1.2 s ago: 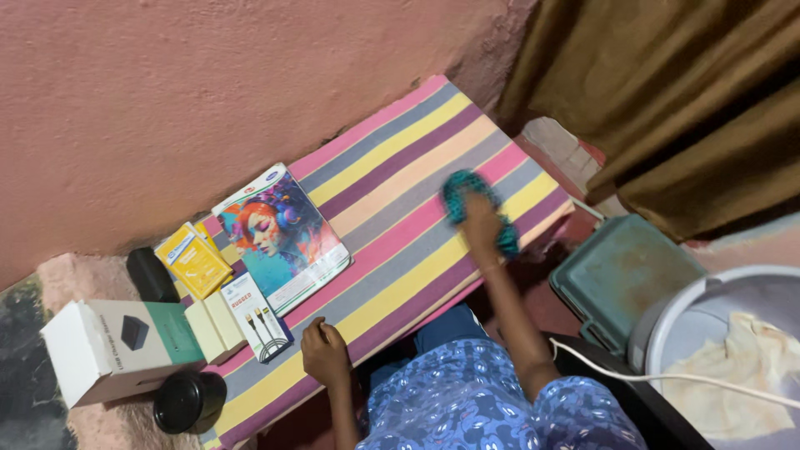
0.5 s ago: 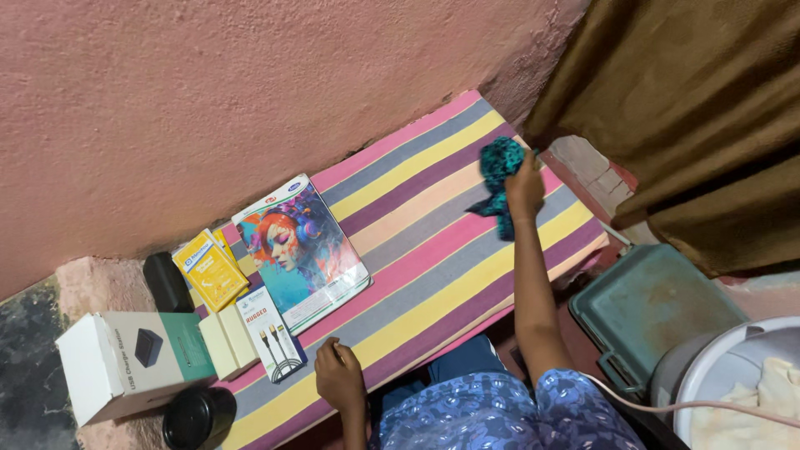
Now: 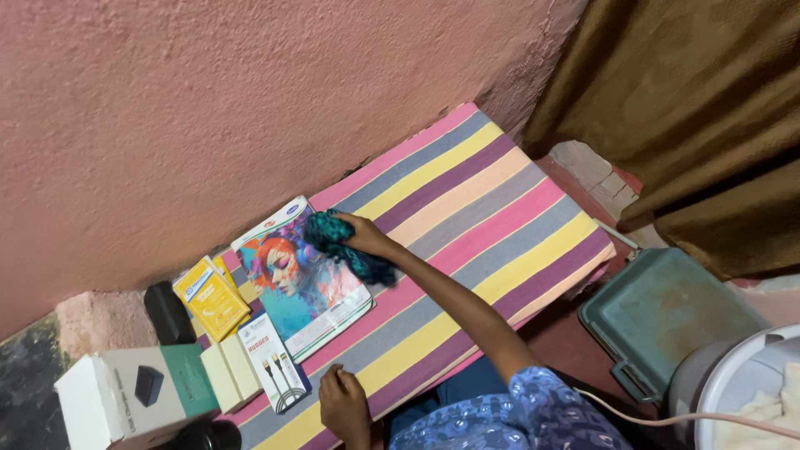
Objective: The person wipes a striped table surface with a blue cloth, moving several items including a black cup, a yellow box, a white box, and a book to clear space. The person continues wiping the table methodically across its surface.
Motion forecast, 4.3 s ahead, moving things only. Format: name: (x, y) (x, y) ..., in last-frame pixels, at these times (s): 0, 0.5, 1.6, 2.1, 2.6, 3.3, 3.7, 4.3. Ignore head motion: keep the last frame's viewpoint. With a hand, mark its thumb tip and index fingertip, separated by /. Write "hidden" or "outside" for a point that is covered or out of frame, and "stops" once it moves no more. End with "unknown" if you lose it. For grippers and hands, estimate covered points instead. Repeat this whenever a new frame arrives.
teal patterned cloth: (344, 245) (462, 145) (556, 263) (373, 361) (452, 306) (360, 382) (540, 257) (377, 284)
left hand: (340, 373)/(339, 367) (333, 375)/(333, 370) (343, 377)/(341, 373) (337, 383)/(329, 374) (326, 387)/(318, 379) (326, 389)/(317, 378) (329, 383)/(317, 376) (327, 381)/(325, 375)
right hand: (340, 240)/(333, 214) (470, 132)/(475, 120) (568, 262)/(582, 242) (395, 377)/(380, 349) (462, 295)/(466, 267) (372, 379)/(359, 351) (555, 252)/(563, 232) (383, 294)/(380, 265)

